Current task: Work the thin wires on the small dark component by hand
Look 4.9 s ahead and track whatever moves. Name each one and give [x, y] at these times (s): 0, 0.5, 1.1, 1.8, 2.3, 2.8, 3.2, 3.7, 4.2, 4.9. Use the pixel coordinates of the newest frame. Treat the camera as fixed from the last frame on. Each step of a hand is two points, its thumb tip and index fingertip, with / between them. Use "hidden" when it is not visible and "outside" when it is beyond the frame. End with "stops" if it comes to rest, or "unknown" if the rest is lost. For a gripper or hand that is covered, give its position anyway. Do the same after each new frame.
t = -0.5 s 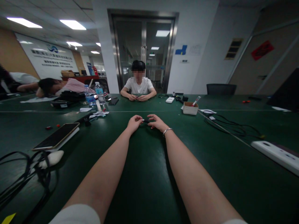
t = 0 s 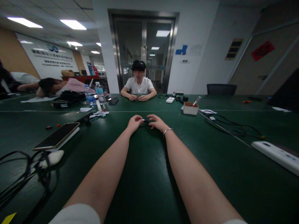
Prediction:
left hand: [144, 120]/[142, 119] [143, 120]/[142, 119] [144, 118]/[143, 122] [144, 118]/[143, 119] [144, 122]/[144, 121] [144, 120]/[144, 123] [141, 118]/[142, 122] [143, 119]/[143, 123] [144, 118]/[143, 124] [144, 118]/[143, 125]

